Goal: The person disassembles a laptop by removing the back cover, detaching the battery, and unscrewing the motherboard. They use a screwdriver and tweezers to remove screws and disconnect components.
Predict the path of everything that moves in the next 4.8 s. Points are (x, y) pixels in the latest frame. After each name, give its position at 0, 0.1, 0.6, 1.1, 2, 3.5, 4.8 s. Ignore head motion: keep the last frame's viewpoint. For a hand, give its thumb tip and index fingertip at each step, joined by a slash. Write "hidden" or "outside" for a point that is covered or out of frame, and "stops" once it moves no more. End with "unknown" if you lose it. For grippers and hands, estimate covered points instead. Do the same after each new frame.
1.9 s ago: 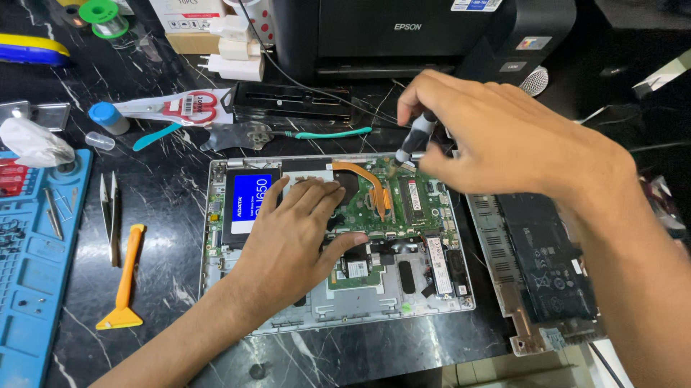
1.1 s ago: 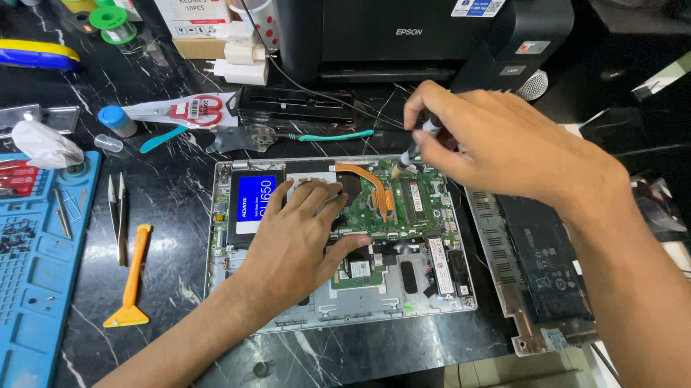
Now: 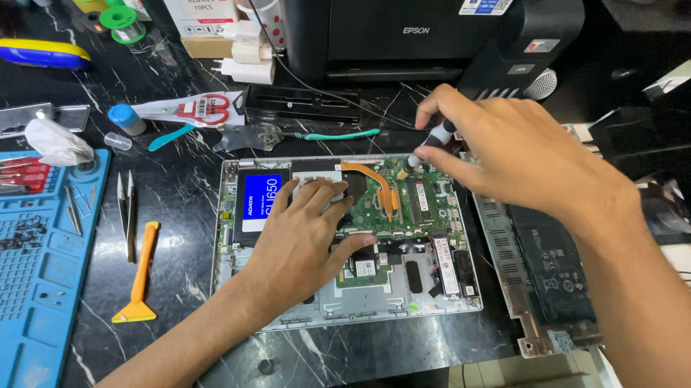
black and silver precision screwdriver: (430, 145) (440, 147) (475, 215) (444, 223) (431, 225) (437, 233) (403, 339)
left hand: (374, 239)/(355, 198) (373, 237)/(354, 199) (360, 207)/(353, 188) (346, 201)/(349, 199) (370, 214)/(370, 214) (368, 231)/(374, 223) (355, 356)/(361, 343)
right hand: (426, 157)/(428, 123) (433, 157)/(444, 135) (502, 223)/(514, 220) (479, 222)/(476, 230) (462, 223)/(458, 231) (473, 227)/(461, 241) (421, 343)/(424, 321)

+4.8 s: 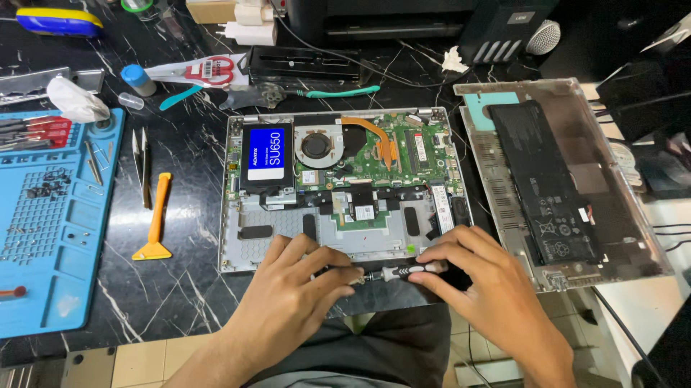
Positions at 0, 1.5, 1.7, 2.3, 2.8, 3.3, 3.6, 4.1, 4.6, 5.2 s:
copper heatsink with heat pipe: (374, 129) (369, 124) (369, 123) (366, 121) (353, 110) stops
left hand: (351, 285)/(357, 274) (330, 142)/(324, 120) (325, 124)/(320, 122) (330, 139)/(324, 121) (330, 147)/(336, 122) stops
right hand: (415, 279)/(419, 261) (359, 124)/(360, 122) (357, 128)/(362, 122) (361, 124)/(363, 119) (339, 172)/(339, 166) (331, 167)/(341, 167) (330, 168)/(339, 169) (339, 165)/(345, 166) (334, 160)/(330, 156) (332, 163)/(337, 162)

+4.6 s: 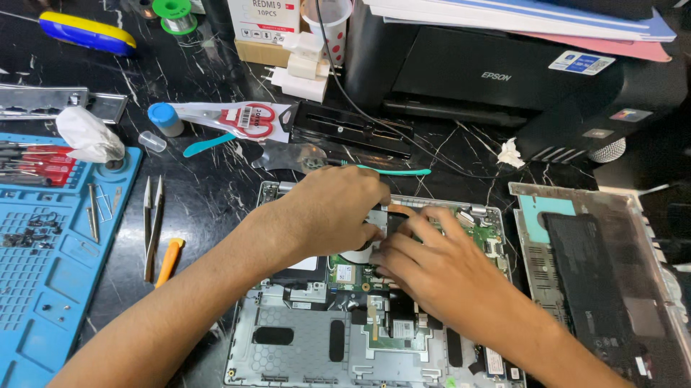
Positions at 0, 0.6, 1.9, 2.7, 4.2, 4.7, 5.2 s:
left hand: (377, 234)/(381, 206) (375, 232)/(384, 205) (368, 226)/(384, 205) (369, 227)/(381, 209) (362, 223)/(372, 221) (379, 224)/(372, 211) (380, 226)/(371, 213)
right hand: (381, 265)/(377, 259) (377, 266)/(383, 266) (396, 250)/(377, 253) (387, 277)/(375, 264) (372, 274)/(371, 257) (378, 270)/(378, 266) (380, 268)/(379, 270)

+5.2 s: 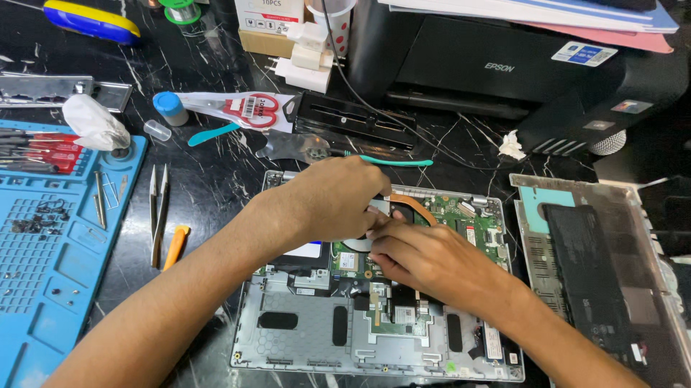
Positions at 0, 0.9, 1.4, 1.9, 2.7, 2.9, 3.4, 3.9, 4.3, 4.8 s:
copper heatsink with heat pipe: (423, 211) (423, 211) (430, 218) (437, 220) (444, 220) (443, 220) (465, 220) (565, 299) (617, 332) (314, 301)
left hand: (382, 213)/(373, 201) (379, 213)/(375, 197) (375, 250)/(380, 199) (377, 252)/(372, 199) (367, 220)/(376, 182) (374, 198)/(380, 183) (388, 197)/(393, 175) (438, 242)/(445, 249) (453, 269)/(465, 262) (303, 297)/(304, 270)
right hand: (382, 255)/(382, 257) (386, 247)/(378, 241) (420, 221)/(415, 202) (413, 209)/(418, 204) (420, 209)/(422, 204) (419, 207)/(417, 201) (431, 198)/(432, 204) (501, 246)/(492, 258) (575, 239)/(532, 260) (358, 209)/(337, 209)

